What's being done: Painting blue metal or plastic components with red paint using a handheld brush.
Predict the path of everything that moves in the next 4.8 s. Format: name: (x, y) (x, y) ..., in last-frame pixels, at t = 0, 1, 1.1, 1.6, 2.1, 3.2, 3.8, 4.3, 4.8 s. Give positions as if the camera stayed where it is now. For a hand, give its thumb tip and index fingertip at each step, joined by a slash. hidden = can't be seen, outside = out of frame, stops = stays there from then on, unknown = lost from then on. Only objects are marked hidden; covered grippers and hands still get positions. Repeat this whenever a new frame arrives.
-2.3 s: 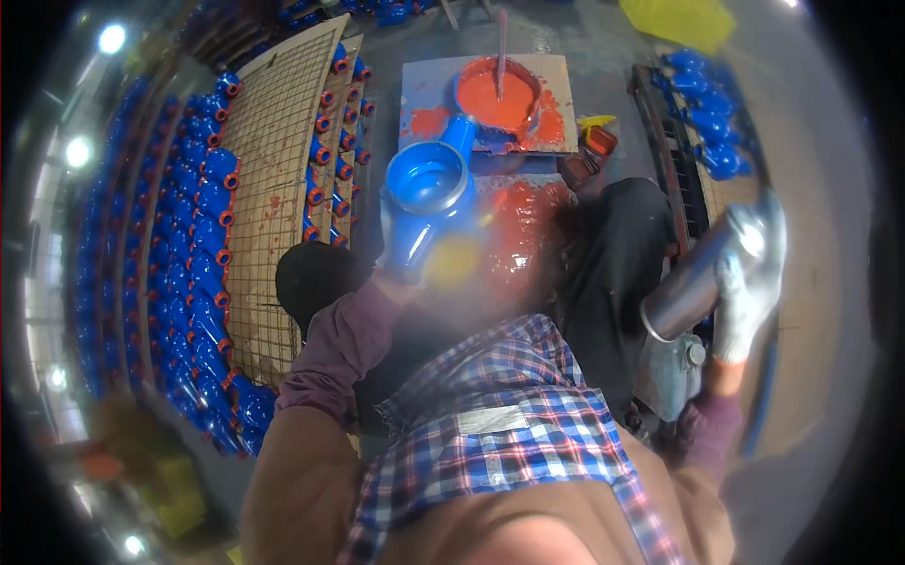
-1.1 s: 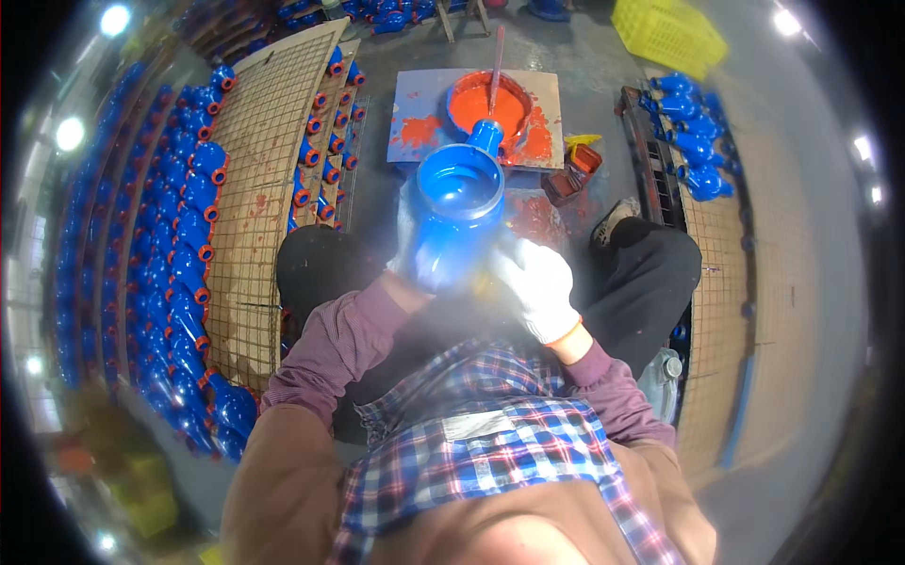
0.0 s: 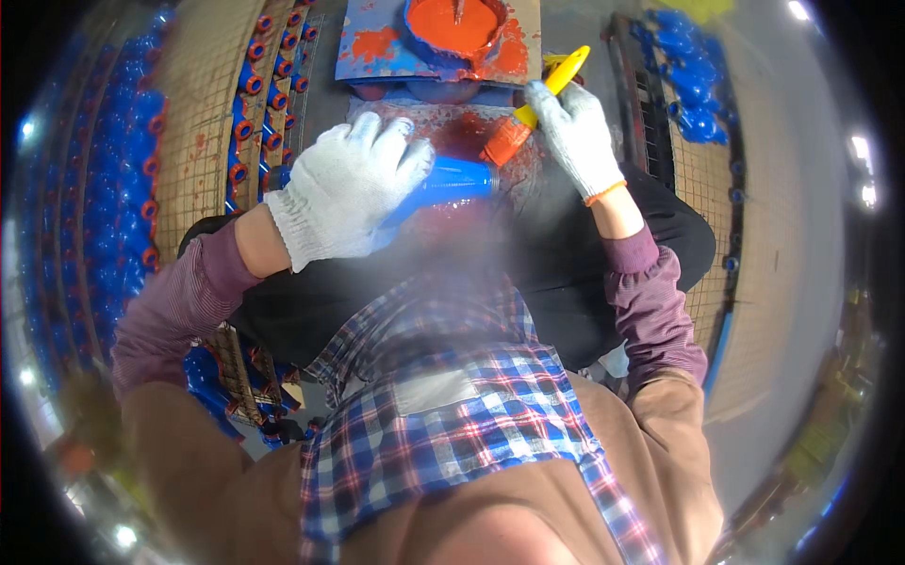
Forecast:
blue valve housing: (417, 184) (394, 218) (401, 224) (404, 210) (423, 188) (411, 170) (415, 170) (367, 92) (387, 143)
yellow-handled paintbrush: (534, 105) (554, 187) (561, 187) (550, 155) (584, 161) (587, 149) (605, 130) (626, 126) (574, 55)
left hand: (387, 215)/(421, 148) (410, 230)/(404, 180) (400, 222)/(405, 197) (380, 206)/(445, 193) (316, 198)/(436, 144) (410, 191)/(410, 133) (353, 129)/(442, 132) (285, 62)/(416, 64) (346, 104)/(380, 103)
right hand: (535, 85)/(537, 100) (541, 195)/(548, 176) (549, 195)/(558, 172) (547, 173)/(555, 153) (585, 178)/(591, 159) (580, 149)/(584, 131) (611, 131)/(613, 116) (644, 126)/(640, 114) (575, 54)/(573, 51)

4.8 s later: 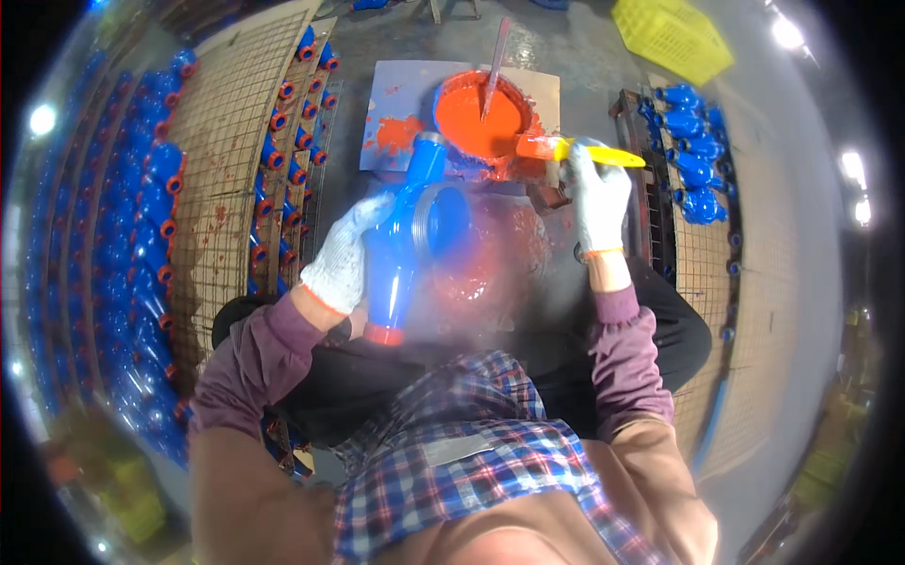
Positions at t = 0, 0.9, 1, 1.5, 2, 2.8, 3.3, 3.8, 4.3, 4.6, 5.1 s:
blue valve housing: (410, 237) (458, 262) (458, 264) (467, 278) (441, 223) (428, 224) (462, 237) (465, 251) (436, 289) (430, 286) (436, 290)
yellow-handled paintbrush: (577, 150) (562, 172) (545, 181) (547, 187) (572, 266) (569, 292) (542, 153) (547, 187) (577, 228) (566, 232) (573, 244)
left hand: (374, 199)/(403, 197) (446, 286)/(460, 233) (441, 311)/(474, 308) (448, 311)/(482, 313) (461, 270)/(423, 189) (385, 162)/(442, 176) (447, 268)/(461, 210) (451, 283)/(463, 221) (431, 249)/(452, 246) (404, 242)/(464, 252) (386, 265)/(458, 247)
right hand: (578, 150)/(576, 145) (581, 162)/(569, 166) (558, 162)/(545, 178) (543, 182)/(538, 178) (553, 265)/(562, 244) (564, 299)/(567, 283) (542, 137)/(544, 146) (532, 195)/(540, 186) (567, 237)/(566, 215) (567, 243)/(567, 225) (577, 260)/(583, 241)

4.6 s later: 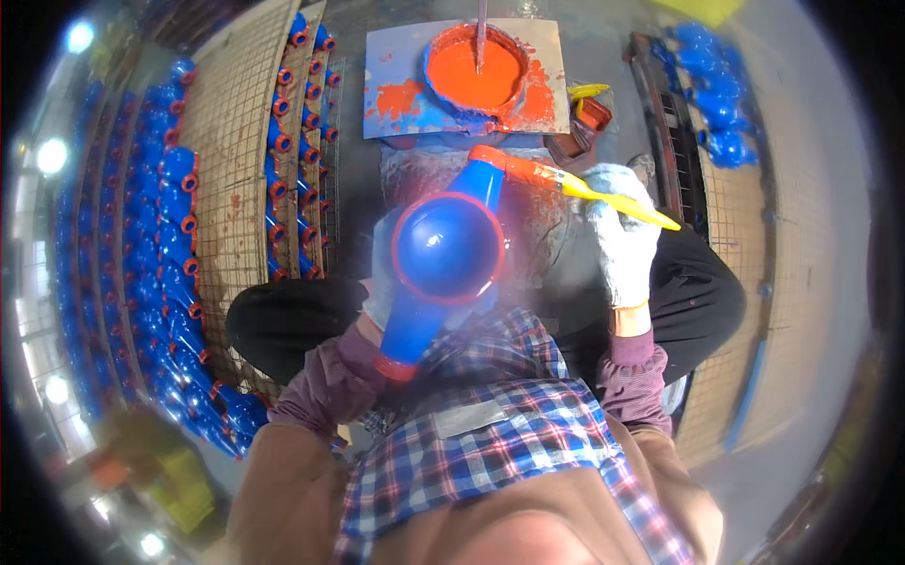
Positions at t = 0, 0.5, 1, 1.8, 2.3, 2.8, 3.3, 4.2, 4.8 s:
blue valve housing: (443, 261) (445, 268) (449, 253) (457, 234) (439, 281) (351, 254) (216, 330) (244, 377) (235, 350)
yellow-handled paintbrush: (587, 192) (595, 206) (625, 240) (546, 203) (562, 230) (574, 156) (551, 65) (540, 70) (554, 79)
left hand: (409, 218)/(477, 222) (385, 247)/(467, 218) (450, 309)/(456, 213) (441, 258)/(453, 199) (433, 257)/(453, 237) (308, 233)/(399, 197) (185, 341)/(203, 286) (253, 363)/(225, 373) (255, 358)/(231, 350)
right hand: (589, 205)/(587, 185) (601, 223)/(607, 202) (628, 256)/(638, 234) (525, 210)/(536, 195) (562, 244)/(570, 227) (566, 169)/(571, 145) (534, 78)/(529, 51) (522, 80)/(518, 59) (538, 101)/(532, 71)

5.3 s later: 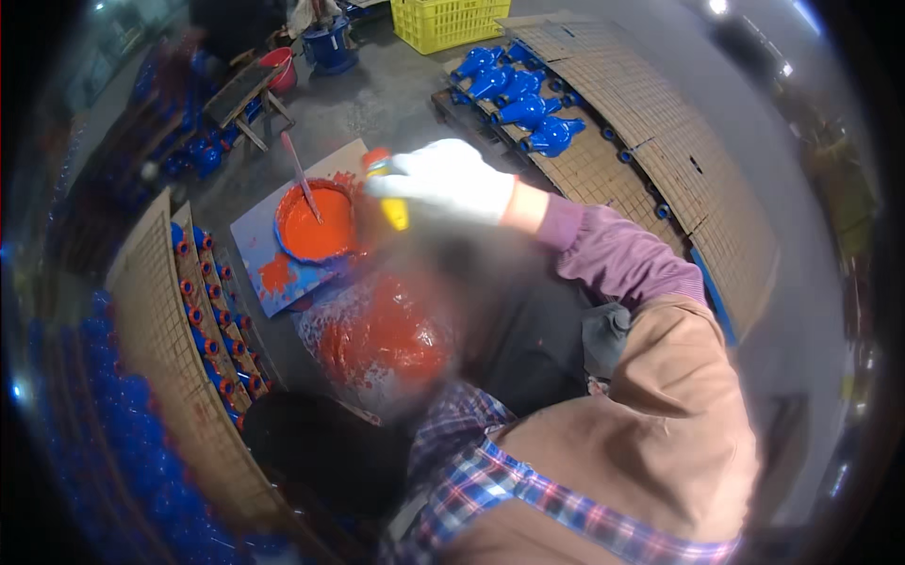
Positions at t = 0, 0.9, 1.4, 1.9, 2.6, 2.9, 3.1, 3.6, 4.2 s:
blue valve housing: (552, 136) (547, 134) (417, 228) (286, 393) (299, 384) (309, 388) (341, 381) (318, 400) (325, 397)
yellow-handled paintbrush: (387, 191) (509, 136) (477, 136) (395, 329) (405, 322) (372, 364) (379, 375) (347, 399) (379, 404)
silver spray can: hidden hidden hidden hidden hidden hidden (566, 335) (530, 328) (594, 237)
left hand: (292, 544)/(252, 553) (259, 510)/(217, 516) (388, 381)/(381, 355) (268, 391)/(284, 339) (250, 380)/(299, 338) (341, 372)/(321, 348) (307, 374)/(322, 347) (279, 385)/(290, 360) (278, 371)/(324, 345)
right hand: (403, 200)/(376, 196) (514, 160)/(523, 157) (447, 191)/(467, 162) (390, 393)/(398, 352) (416, 333)/(403, 318) (385, 391)/(379, 385) (406, 402)/(393, 395) (513, 334)/(545, 313) (611, 228)/(644, 184)

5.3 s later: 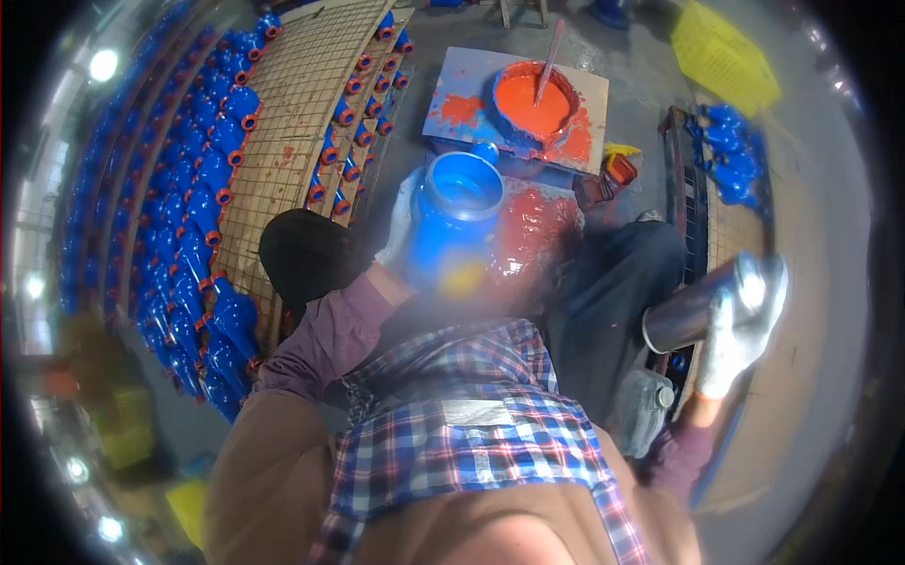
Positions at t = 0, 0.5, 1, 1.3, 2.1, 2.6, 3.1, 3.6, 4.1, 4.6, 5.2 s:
blue valve housing: (457, 215) (445, 176) (440, 184) (449, 191) (453, 187) (459, 199) (498, 218) (487, 216) (458, 239) (459, 256) (474, 240)
yellow-handled paintbrush: (464, 273) (486, 220) (486, 229) (505, 251) (606, 132) (620, 150) (589, 170) (597, 188) (594, 241) (583, 232) (631, 235)
left hand: (418, 164)/(483, 178) (432, 165)/(482, 176) (407, 169)/(477, 175) (417, 175)/(487, 173) (411, 153)/(443, 163) (461, 204)/(457, 165) (462, 224)/(505, 185) (450, 234)/(490, 180) (474, 239)/(470, 223) (447, 227)/(494, 245) (448, 296)/(477, 197)
right hand: (720, 290)/(776, 258) (618, 339)/(636, 330) (674, 315)/(689, 308) (529, 274)/(525, 240) (596, 128)/(605, 125) (618, 142)/(616, 144) (594, 153)/(589, 170) (585, 191)/(586, 180) (587, 251)/(589, 231) (579, 251)/(581, 234) (632, 249)/(644, 229)

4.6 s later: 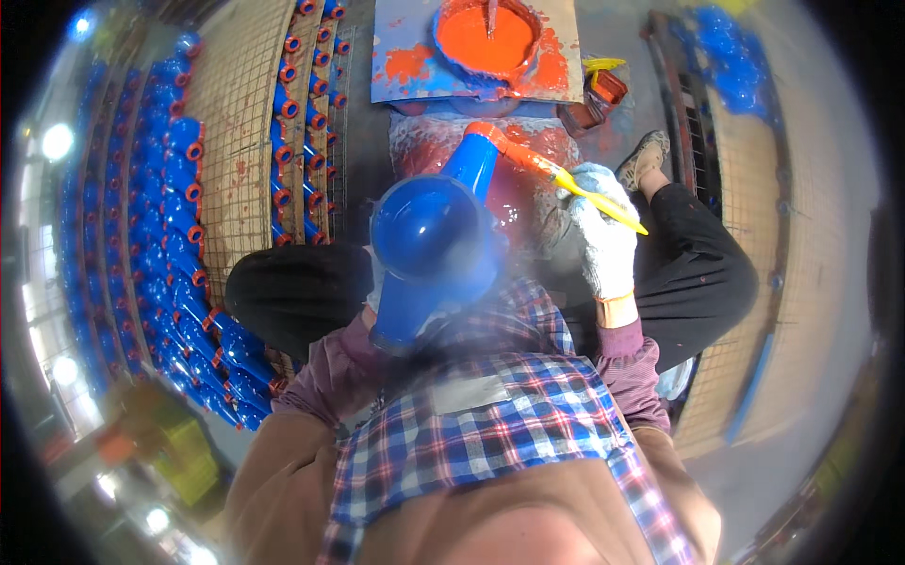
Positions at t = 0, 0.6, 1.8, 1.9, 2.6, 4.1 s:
blue valve housing: (436, 243) (444, 228) (440, 250) (439, 251) (410, 146) (483, 209)
yellow-handled paintbrush: (573, 184) (630, 192) (592, 186) (593, 185) (652, 133) (546, 94)
left hand: (413, 216)/(473, 219) (430, 299)/(438, 174) (429, 239)/(448, 217) (423, 228)/(453, 220) (350, 149)/(432, 136) (470, 250)/(505, 273)
right hand: (572, 207)/(571, 186) (633, 210)/(645, 182) (590, 195)/(596, 171) (591, 194)/(597, 170) (659, 141)/(667, 117) (548, 72)/(549, 95)

